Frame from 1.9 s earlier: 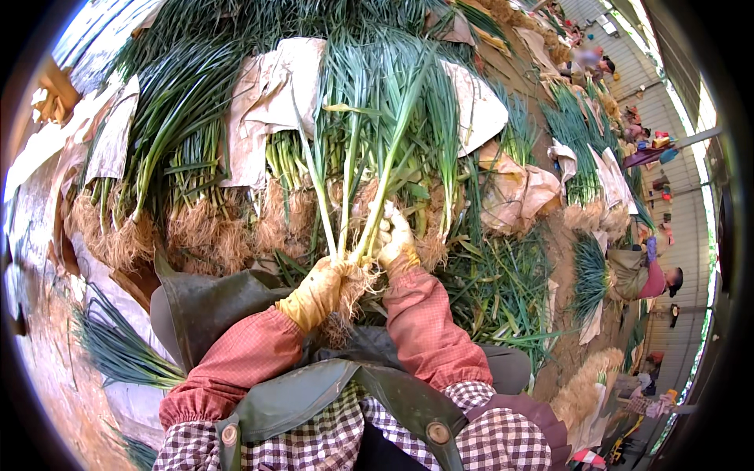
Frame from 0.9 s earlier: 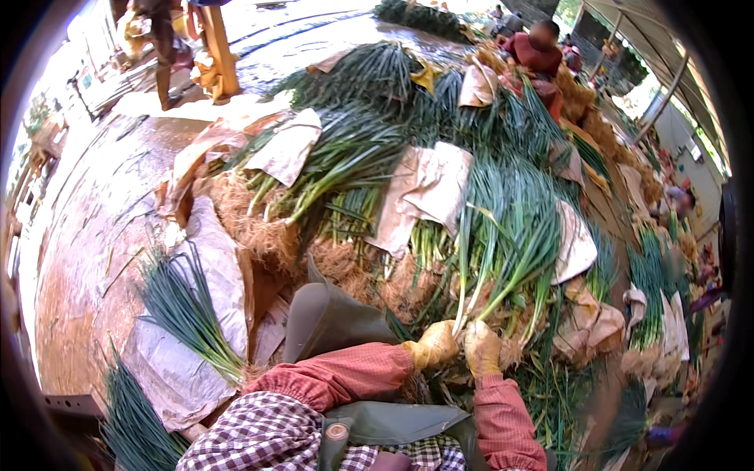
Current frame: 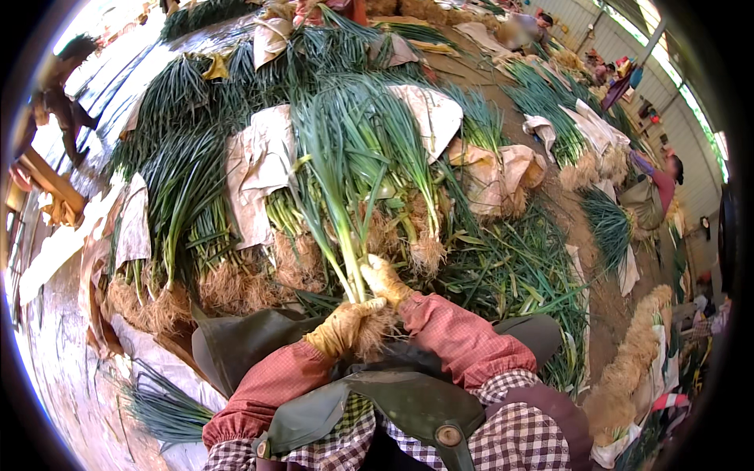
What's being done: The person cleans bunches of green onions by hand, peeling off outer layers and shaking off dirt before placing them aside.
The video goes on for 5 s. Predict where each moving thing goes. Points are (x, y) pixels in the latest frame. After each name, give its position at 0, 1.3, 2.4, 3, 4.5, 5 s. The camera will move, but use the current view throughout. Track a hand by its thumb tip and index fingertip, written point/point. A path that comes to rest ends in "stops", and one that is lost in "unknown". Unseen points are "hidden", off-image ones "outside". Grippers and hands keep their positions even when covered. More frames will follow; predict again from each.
bunch of green onions: (341, 224) (318, 232) (324, 227) (315, 226) (321, 215) (309, 208)
left hand: (378, 307)/(382, 304) (360, 284)/(359, 283) (365, 287)/(364, 284) (355, 282)/(352, 276) (345, 274)/(346, 267) (337, 263)/(339, 261)
right hand: (355, 262)/(352, 259) (377, 263)/(372, 271) (369, 221)/(377, 229) (483, 238)/(478, 240) (358, 260)/(356, 254) (418, 312)/(421, 311)

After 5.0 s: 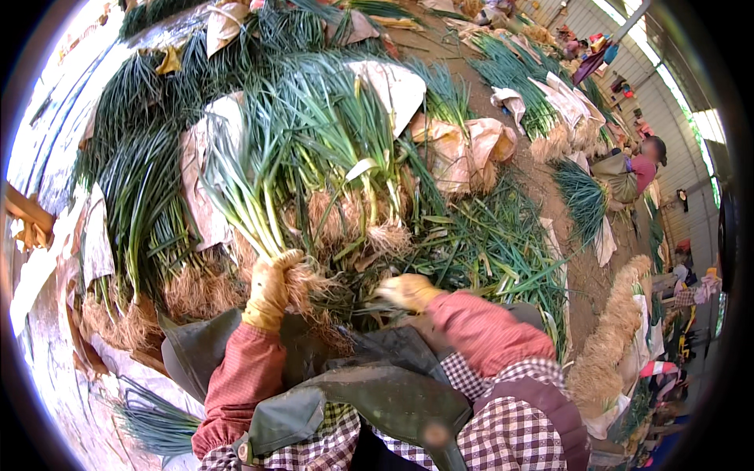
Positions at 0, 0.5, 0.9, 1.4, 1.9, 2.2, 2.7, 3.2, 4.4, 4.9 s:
bunch of green onions: (256, 203) (259, 219) (279, 222) (274, 214) (278, 215) (283, 216) (277, 212) (293, 221) (302, 218) (314, 222)
left hand: (291, 258)/(294, 255) (314, 272)/(313, 266) (327, 279)/(325, 274) (323, 279)/(321, 270) (314, 269)/(315, 260) (319, 281)/(321, 276) (309, 275)/(310, 277) (322, 280)/(329, 276) (337, 293)/(336, 280) (348, 295)/(349, 291)
right hand: (385, 297)/(388, 295) (348, 214)/(353, 218) (327, 240)/(331, 245) (321, 229)/(327, 210) (424, 239)/(433, 218) (333, 234)/(327, 236) (336, 288)/(335, 282) (336, 189)/(319, 195) (344, 164)/(343, 170) (338, 203)/(343, 202)

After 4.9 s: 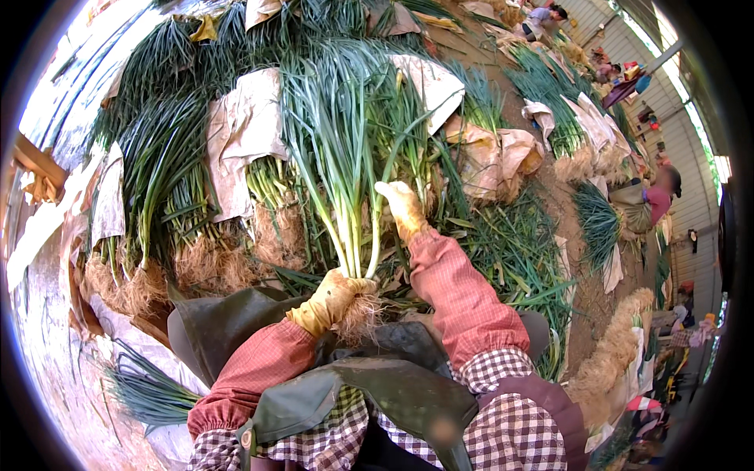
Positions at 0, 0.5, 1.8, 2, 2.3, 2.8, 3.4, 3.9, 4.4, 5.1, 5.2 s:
bunch of green onions: (348, 206) (333, 204) (327, 204) (333, 203) (314, 203) (326, 211) (323, 206) (325, 205) (304, 185) (290, 202) (306, 200)
left hand: (372, 285)/(373, 281) (357, 281)/(361, 275) (359, 270)/(358, 263) (358, 271)/(356, 261) (341, 260)/(345, 257) (359, 278)/(356, 272) (355, 271)/(357, 271) (350, 272)/(356, 273) (319, 242)/(332, 229) (332, 256)/(337, 246) (343, 261)/(349, 259)
right hand: (373, 191)/(377, 192) (455, 198)/(453, 203) (383, 221)/(392, 216) (357, 241)/(365, 238) (424, 189)/(417, 188) (360, 246)/(358, 249) (358, 241)/(356, 240) (366, 234)/(352, 238) (384, 286)/(384, 284) (394, 198)/(387, 189) (362, 235)/(356, 239)

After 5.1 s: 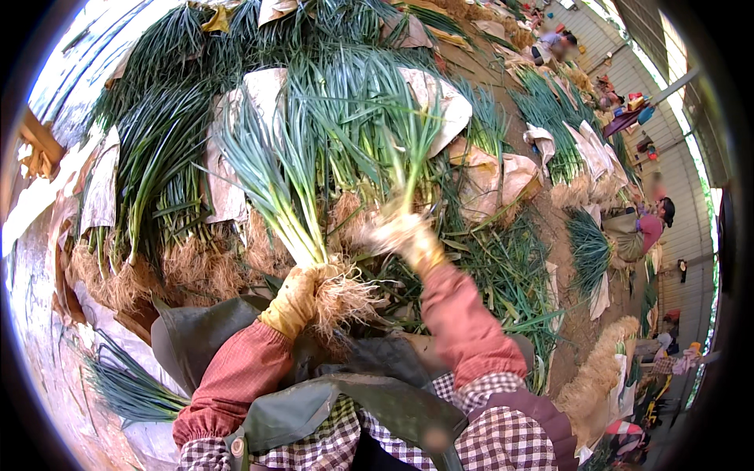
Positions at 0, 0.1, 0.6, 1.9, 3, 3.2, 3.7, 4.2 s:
bunch of green onions: (292, 210) (308, 209) (314, 217) (314, 218) (324, 201) (325, 208) (333, 237) (335, 231)
left hand: (331, 270)/(337, 260) (341, 276)/(347, 275) (343, 277)/(345, 271) (329, 275)/(341, 264) (335, 262)/(348, 255) (339, 278)/(355, 267) (342, 316)/(353, 306) (350, 317)/(359, 307)
right hand: (398, 217)/(391, 205) (362, 250)/(355, 253) (371, 225)/(363, 226) (369, 243)/(357, 252) (357, 319)/(352, 310) (377, 256)/(366, 253) (362, 221)/(363, 218) (370, 262)/(364, 261)

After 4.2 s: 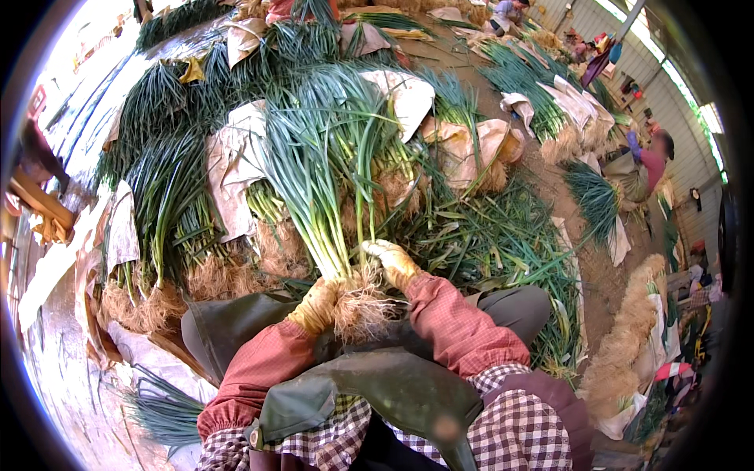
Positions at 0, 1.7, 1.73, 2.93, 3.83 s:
bunch of green onions: (326, 221) (290, 202) (288, 203) (296, 210) (308, 212)
left hand: (353, 290)/(361, 282) (333, 260)/(339, 250) (334, 261)/(340, 251) (338, 252)/(344, 248) (342, 264)/(344, 254)
right hand: (366, 244)/(361, 245) (414, 260)/(413, 258) (410, 238)/(412, 236) (393, 186)/(389, 187) (337, 226)/(341, 231)

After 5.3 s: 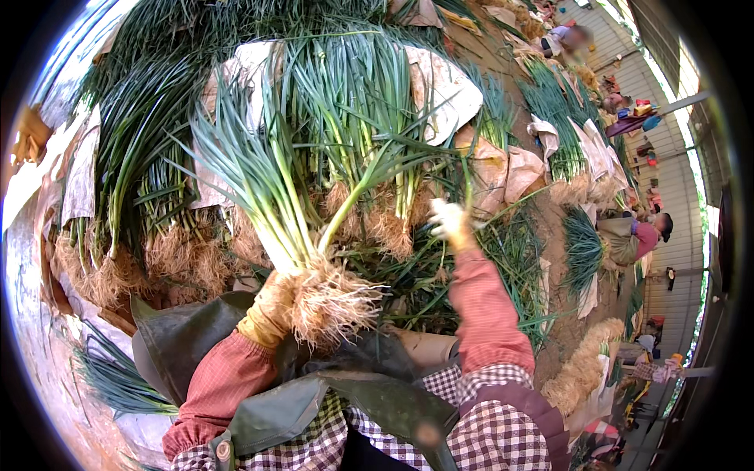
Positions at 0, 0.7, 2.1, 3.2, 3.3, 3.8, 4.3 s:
bunch of green onions: (286, 212) (301, 212) (295, 207) (308, 215) (303, 216) (306, 212) (311, 215)
left hand: (311, 277)/(320, 254) (335, 269)/(341, 265) (328, 281)/(339, 263) (330, 285)/(338, 274) (331, 287)/(338, 279) (328, 278)/(342, 268) (302, 327)/(331, 304)
right hand: (441, 199)/(439, 205) (352, 248)/(353, 242) (381, 213)/(381, 212) (347, 237)/(342, 229) (346, 243)/(345, 232) (396, 233)/(391, 218) (459, 42)/(461, 35)

